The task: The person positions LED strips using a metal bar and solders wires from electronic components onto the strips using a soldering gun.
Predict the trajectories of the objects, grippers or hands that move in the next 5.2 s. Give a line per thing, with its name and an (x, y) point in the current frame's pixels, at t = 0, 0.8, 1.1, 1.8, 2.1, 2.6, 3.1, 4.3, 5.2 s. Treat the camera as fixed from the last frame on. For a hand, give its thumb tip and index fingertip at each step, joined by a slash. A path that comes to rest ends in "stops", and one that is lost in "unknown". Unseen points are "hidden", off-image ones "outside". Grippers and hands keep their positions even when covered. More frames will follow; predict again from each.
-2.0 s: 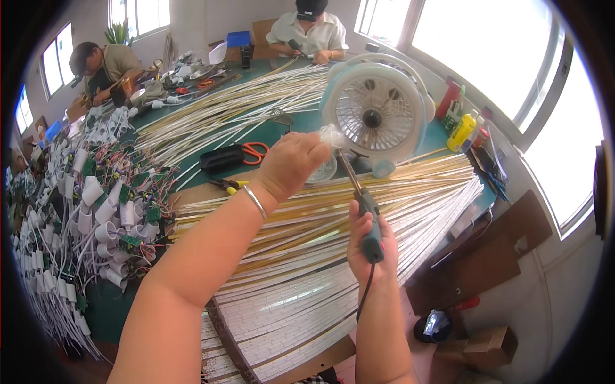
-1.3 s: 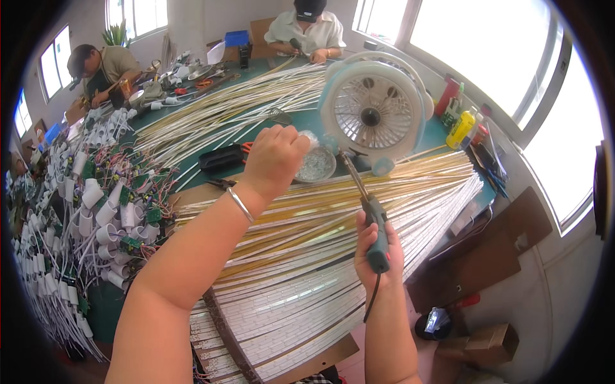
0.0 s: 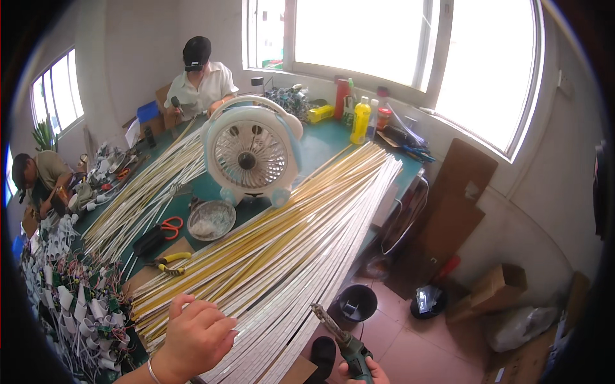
dark green soldering gun: (353, 349) (341, 357) (336, 358) (310, 374) (306, 375) (327, 383) outside outside outside
left hand: (233, 335)/(234, 328) (230, 360)/(220, 359) (117, 351)/(110, 355) (127, 357)/(123, 350) (131, 350)/(127, 344) outside/(126, 382) outside outside outside
right hand: (368, 356)/(341, 362) (360, 359)/(328, 368) (349, 377)/(312, 373) outside/(296, 383) outside/(294, 382) outside/(315, 381) outside outside outside

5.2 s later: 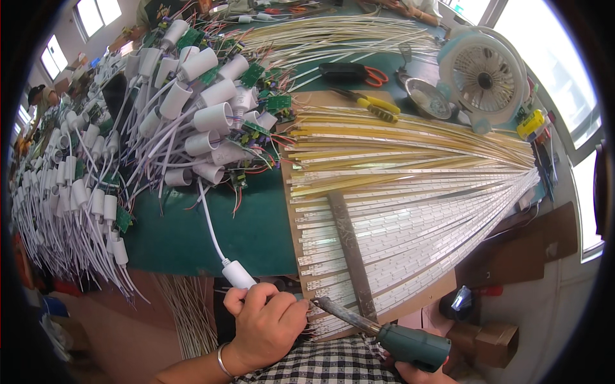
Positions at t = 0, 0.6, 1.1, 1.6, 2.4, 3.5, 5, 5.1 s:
dark green soldering gun: (402, 342) (408, 345) (401, 345) (400, 344) (396, 349) (399, 334) (414, 339) (414, 339)
right hand: (392, 361)/(398, 338) (388, 360)/(393, 342) (391, 362)/(396, 341) (389, 360)/(394, 339) (389, 361)/(393, 343) (405, 353)/(403, 336) (406, 353)/(411, 325) (404, 353)/(410, 326)

